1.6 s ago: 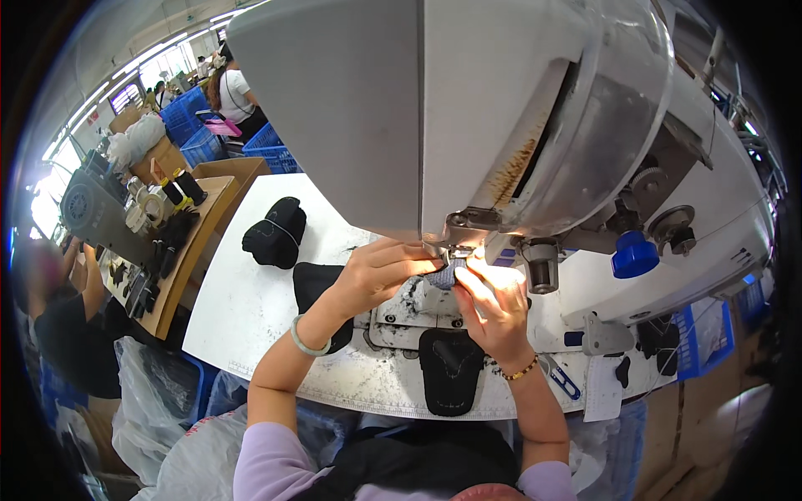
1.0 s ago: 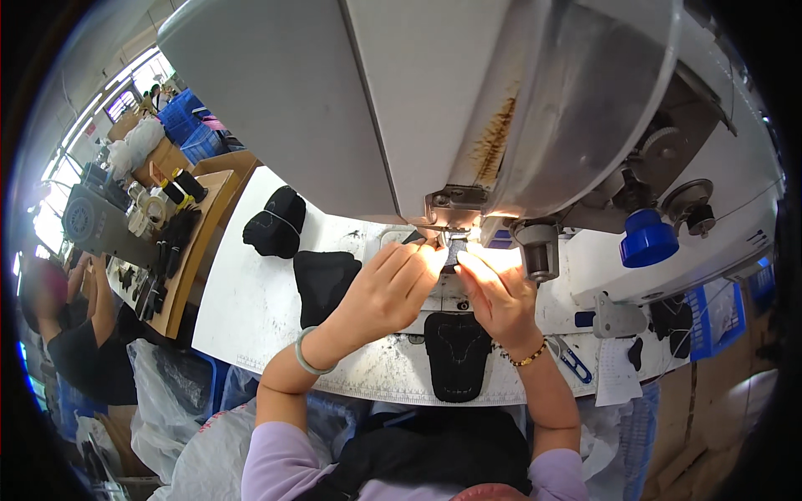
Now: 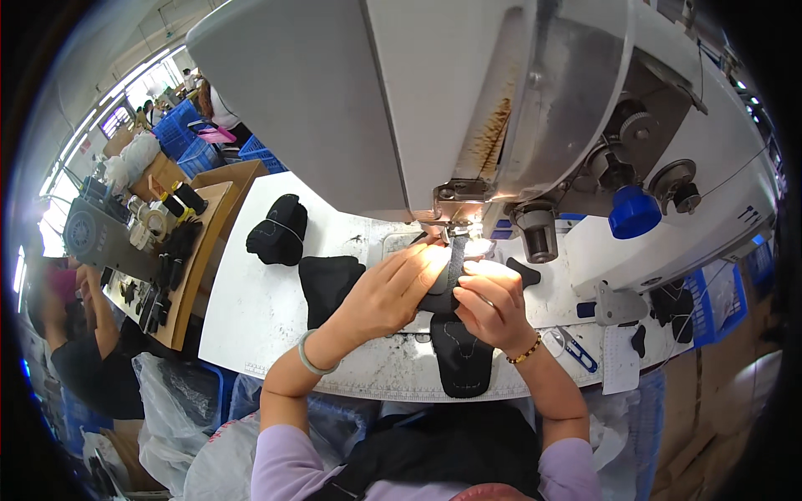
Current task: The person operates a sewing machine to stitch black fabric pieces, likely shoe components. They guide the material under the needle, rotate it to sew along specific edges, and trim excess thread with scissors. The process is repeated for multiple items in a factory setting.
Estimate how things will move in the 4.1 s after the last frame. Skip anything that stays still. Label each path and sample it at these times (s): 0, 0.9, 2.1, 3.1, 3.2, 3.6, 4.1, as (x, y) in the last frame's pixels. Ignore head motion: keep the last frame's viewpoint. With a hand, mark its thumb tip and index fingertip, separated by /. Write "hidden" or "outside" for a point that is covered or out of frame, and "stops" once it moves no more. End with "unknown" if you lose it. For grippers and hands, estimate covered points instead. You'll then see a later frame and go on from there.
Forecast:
black mesh shoe tongue with stitched patch: (444, 276) (446, 266) (426, 250) (429, 275) (429, 274) (441, 269) (457, 275)
left hand: (416, 292)/(441, 257) (422, 269)/(437, 247) (393, 218)/(395, 208) (427, 251)/(434, 239) (424, 251)/(430, 243) (431, 259)/(433, 243) (455, 260)/(442, 241)
right hand: (456, 299)/(456, 291) (474, 286)/(467, 278) (461, 269)/(464, 260) (461, 287)/(446, 271) (464, 287)/(447, 272) (476, 291)/(469, 277) (491, 277)/(486, 260)

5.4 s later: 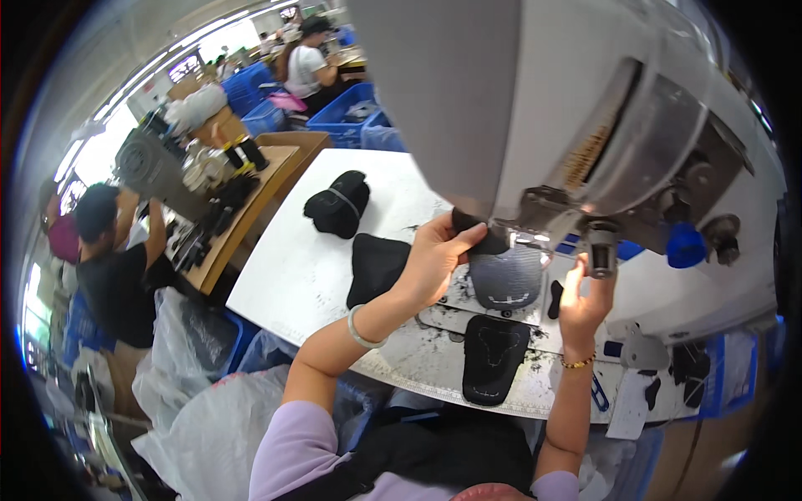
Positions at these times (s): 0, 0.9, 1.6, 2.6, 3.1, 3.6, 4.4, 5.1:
black mesh shoe tongue with stitched patch: (499, 261) (372, 275) stops
black mesh shoe tongue: (493, 359) (486, 358) (493, 329) (491, 319) (495, 316) (497, 315) (496, 272) (498, 270)
small black three-lobed patch: (555, 298) (557, 297) (524, 330) (495, 310) (494, 309) (496, 303) (489, 249) (502, 256)
left hand: (476, 225)/(481, 221) (481, 346)/(480, 316) (466, 305)/(465, 301) (488, 305)/(494, 305) (490, 305)/(496, 307) (487, 296)/(494, 293) (484, 232)/(491, 230) (484, 242)/(490, 244)
right hand: (577, 268)/(581, 252) (561, 300)/(572, 288) (516, 337)/(518, 315) (508, 312)/(531, 301) (510, 310)/(531, 302) (517, 332)/(500, 336) (498, 292)/(505, 263) (507, 297)/(508, 267)

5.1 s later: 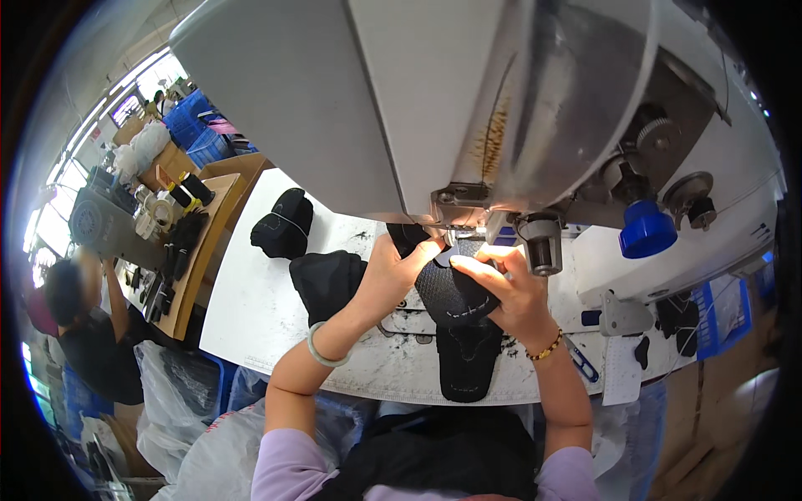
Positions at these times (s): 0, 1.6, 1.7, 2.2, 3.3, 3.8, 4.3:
black mesh shoe tongue: (445, 273) (443, 262) (442, 262) (439, 256) (436, 263) (438, 268) (442, 263)
small black three-lobed patch: (454, 252) hidden hidden hidden (433, 268) (440, 270) (442, 263)
left hand: (432, 241)/(440, 241) (432, 234)/(444, 235) (430, 234)/(440, 232) (430, 238)/(440, 233) (431, 245)/(433, 240) (440, 256)/(441, 250) (409, 258)/(417, 278)
right hand: (469, 292)/(462, 263) (499, 283)/(477, 269) (500, 280)/(481, 265) (476, 280)/(462, 273) (505, 259)/(499, 245) (499, 267)/(489, 287) (468, 281)/(467, 297)

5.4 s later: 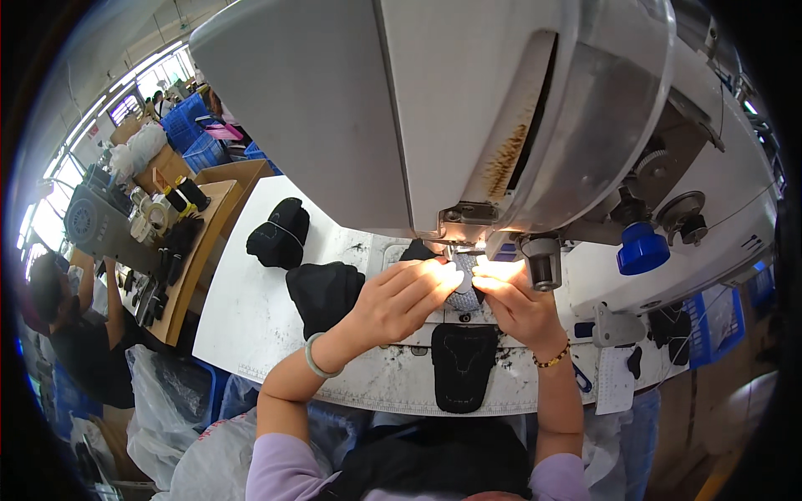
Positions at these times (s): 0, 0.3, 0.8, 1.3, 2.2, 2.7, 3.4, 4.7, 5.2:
black mesh shoe tongue: (451, 278) (448, 276) (450, 266) (448, 268) (450, 263) (426, 282) (443, 285) (446, 276) (446, 264)
left hand: (439, 291)/(455, 277) (422, 287)/(445, 270) (418, 268)/(433, 254) (419, 269)/(437, 258) (421, 286)/(448, 269) (414, 291)/(440, 262) (416, 306)/(443, 271) (420, 275)/(436, 254) (416, 261)/(429, 247)
right hand: (489, 290)/(479, 285) (476, 295)/(467, 284) (465, 292)/(456, 275) (465, 283)/(464, 265) (471, 282)/(469, 266) (472, 278)/(472, 263) (451, 310)/(454, 302) (472, 290)/(466, 276) (468, 285)/(465, 269)

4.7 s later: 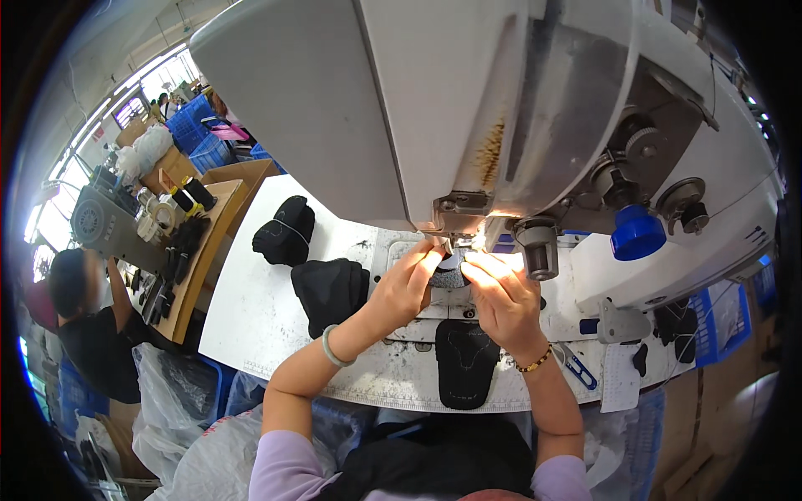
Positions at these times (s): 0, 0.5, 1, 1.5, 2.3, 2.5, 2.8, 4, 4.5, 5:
black mesh shoe tongue: (449, 271) (449, 259) (440, 263) (426, 269) (433, 283) (437, 283) (441, 283) (445, 277) (446, 273) (331, 273)
small black three-lobed patch: hidden hidden hidden hidden (434, 275) (438, 280) (438, 277) (439, 257) (439, 253) (329, 255)
left hand: (423, 271)/(439, 249) (419, 256)/(432, 242) (425, 281)/(439, 255) (429, 241)/(441, 238) (421, 265)/(430, 259) (428, 272)/(433, 261) (431, 274)/(434, 261) (431, 256)/(436, 245) (428, 246)/(438, 237) (311, 251)/(316, 242)
right hand: (475, 284)/(468, 271) (471, 280)/(468, 264) (473, 280)/(471, 265) (472, 278)/(469, 258) (462, 295)/(446, 283) (477, 295)/(461, 284) (477, 298)/(463, 282) (497, 284)/(476, 271) (488, 281)/(486, 276) (541, 246)/(541, 233)

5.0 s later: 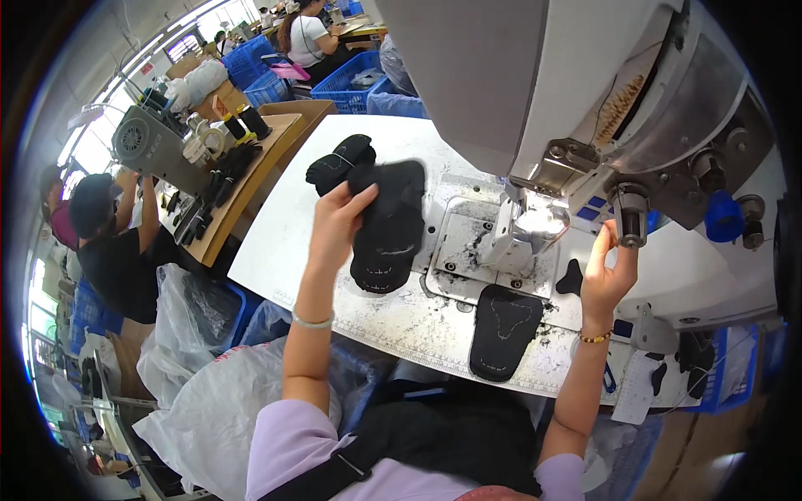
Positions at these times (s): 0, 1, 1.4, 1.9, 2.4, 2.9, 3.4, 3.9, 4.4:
black mesh shoe tongue: (390, 213) (382, 243) stops
black mesh shoe tongue: (504, 332) (504, 332) (506, 333) (500, 285) (505, 294) (504, 289) (505, 291) (504, 292) (498, 256)
small black three-lobed patch: (392, 194) (384, 227) stops
small black three-lobed patch: (570, 279) (573, 276) (577, 277) (541, 327) (511, 286) (508, 282) (508, 282) (503, 278) (493, 234)
left hand: (373, 187)/(378, 180) (494, 321)/(494, 280) (492, 321)/(500, 288) (482, 270)/(483, 261) (503, 284)/(510, 274) (501, 281)/(511, 277) (500, 279)/(508, 277) (497, 268)/(505, 275) (477, 219)/(488, 219)
right hand: (602, 233)/(605, 219) (570, 284)/(585, 275) (585, 276)/(586, 270) (555, 324)/(562, 304) (522, 285)/(545, 269) (521, 277)/(548, 273) (519, 276)/(544, 275) (540, 302)/(553, 297) (516, 275)/(503, 253)

